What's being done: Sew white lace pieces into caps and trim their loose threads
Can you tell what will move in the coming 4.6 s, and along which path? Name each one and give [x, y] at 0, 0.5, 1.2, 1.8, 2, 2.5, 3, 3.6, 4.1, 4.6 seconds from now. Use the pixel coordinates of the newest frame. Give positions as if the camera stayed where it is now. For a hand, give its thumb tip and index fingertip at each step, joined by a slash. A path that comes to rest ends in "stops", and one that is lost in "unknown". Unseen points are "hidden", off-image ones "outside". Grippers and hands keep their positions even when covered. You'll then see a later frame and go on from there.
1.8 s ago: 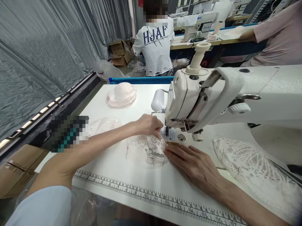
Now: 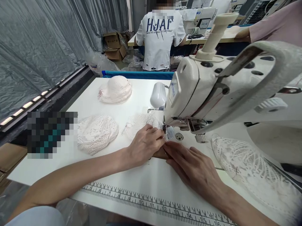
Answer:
white lace piece with mesh lining: [252, 173] [252, 173] [252, 173] [252, 173] [252, 173] [252, 173] [252, 173] [252, 173] [252, 173] [226, 151]
left hand: [162, 140]/[161, 142] [162, 139]/[165, 140] [161, 139]/[166, 138] [162, 150]/[164, 149] [152, 158]/[150, 154] [145, 145]/[143, 153] [150, 147]/[151, 150] [164, 142]/[166, 141] [166, 145]/[168, 143] [164, 142]/[167, 142]
right hand: [170, 156]/[166, 147] [172, 156]/[166, 148] [172, 157]/[166, 148] [170, 159]/[165, 148] [169, 159]/[163, 146] [169, 160]/[164, 148] [170, 159]/[164, 148] [174, 159]/[167, 151] [169, 161]/[166, 153] [199, 146]/[196, 144]

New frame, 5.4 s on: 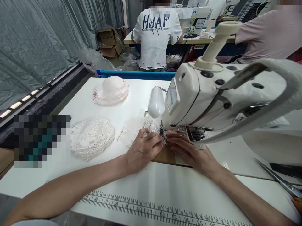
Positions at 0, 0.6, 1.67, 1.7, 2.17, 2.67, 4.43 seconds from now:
right hand: [174, 146]/[168, 141] [173, 145]/[167, 143] [171, 148]/[166, 141] [171, 148]/[166, 141] [171, 148]/[166, 141] [171, 153]/[164, 145] unknown

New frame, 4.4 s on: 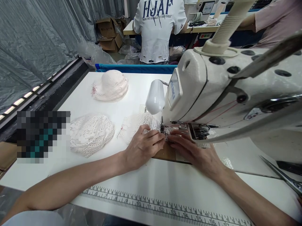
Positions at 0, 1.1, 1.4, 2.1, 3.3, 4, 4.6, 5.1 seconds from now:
white lace piece with mesh lining: [139, 122] [139, 123] [140, 123] [141, 124] [140, 123] [141, 118] [144, 198] outside
white lace piece with mesh lining: hidden [196, 139] [197, 140] [198, 142] [198, 140] [199, 134] [205, 129] [205, 129]
left hand: [162, 143]/[166, 143] [166, 145]/[166, 142] [165, 145]/[166, 142] [165, 146]/[167, 142] [164, 145]/[165, 142] [161, 134]/[158, 134] [159, 174]/[146, 168] unknown

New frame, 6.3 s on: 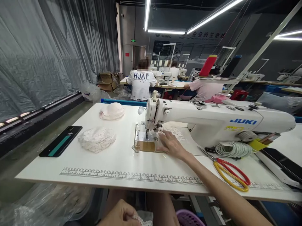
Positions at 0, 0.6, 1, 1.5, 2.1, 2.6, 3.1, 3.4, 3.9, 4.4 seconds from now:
white lace piece with mesh lining: [143, 220] [141, 212] outside outside [137, 223] outside outside outside outside outside
white lace piece with mesh lining: [174, 134] [170, 182] outside outside [140, 223] outside outside outside outside outside
left hand: [144, 225]/outside [146, 204]/[144, 210] [146, 214]/[150, 214] [133, 219]/[145, 217] [135, 220]/[138, 223] outside outside outside outside outside
right hand: [157, 147]/[156, 139] [174, 204]/[164, 202] [150, 220]/outside [140, 211]/[144, 215] [147, 217]/[150, 224] outside outside outside outside outside

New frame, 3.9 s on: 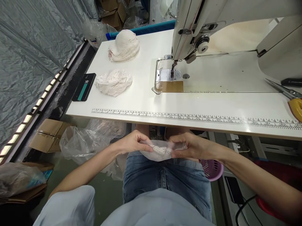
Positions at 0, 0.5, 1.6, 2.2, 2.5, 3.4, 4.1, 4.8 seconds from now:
white lace piece with mesh lining: [159, 151] [161, 155] [154, 148] [153, 148] [153, 148] [153, 150] [156, 157] [156, 157]
white lace piece with mesh lining: [160, 150] [161, 153] [157, 145] [156, 145] [156, 145] [156, 147] [156, 155] [156, 154]
left hand: [154, 151]/[155, 150] [159, 157]/[161, 153] [151, 152]/[149, 149] [149, 152]/[147, 149] [149, 151]/[147, 149] [148, 152]/[147, 151] [148, 160]/[150, 156] [155, 159]/[157, 156]
right hand: [171, 155]/[171, 156] [165, 154]/[169, 156] [169, 143]/[168, 141] [171, 147]/[165, 136] [171, 141]/[165, 137] [171, 143]/[163, 138] [169, 153]/[162, 154] [164, 163]/[161, 162]

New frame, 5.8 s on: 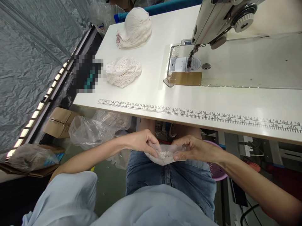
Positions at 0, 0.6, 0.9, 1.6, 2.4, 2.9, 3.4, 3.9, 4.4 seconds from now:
white lace piece with mesh lining: [164, 155] [164, 154] [164, 154] [166, 152] [173, 136] [200, 118] [191, 93] [179, 103] [178, 103]
white lace piece with mesh lining: [165, 154] [165, 153] [166, 153] [169, 151] [201, 129] [295, 63] stops
left hand: [161, 158]/[163, 155] [159, 157]/[160, 153] [159, 157]/[161, 152] [161, 159]/[165, 151] [189, 128]/[169, 133] [221, 102]/[220, 100] [177, 102]/[180, 111] [173, 116]/[174, 118] [173, 115]/[176, 117]
right hand: [174, 158]/[169, 158] [172, 152]/[171, 155] [172, 153]/[172, 155] [170, 154]/[171, 157] [237, 112]/[228, 118] [235, 134]/[203, 91] [220, 108]/[218, 109] [192, 104]/[190, 110] [191, 105]/[177, 106]

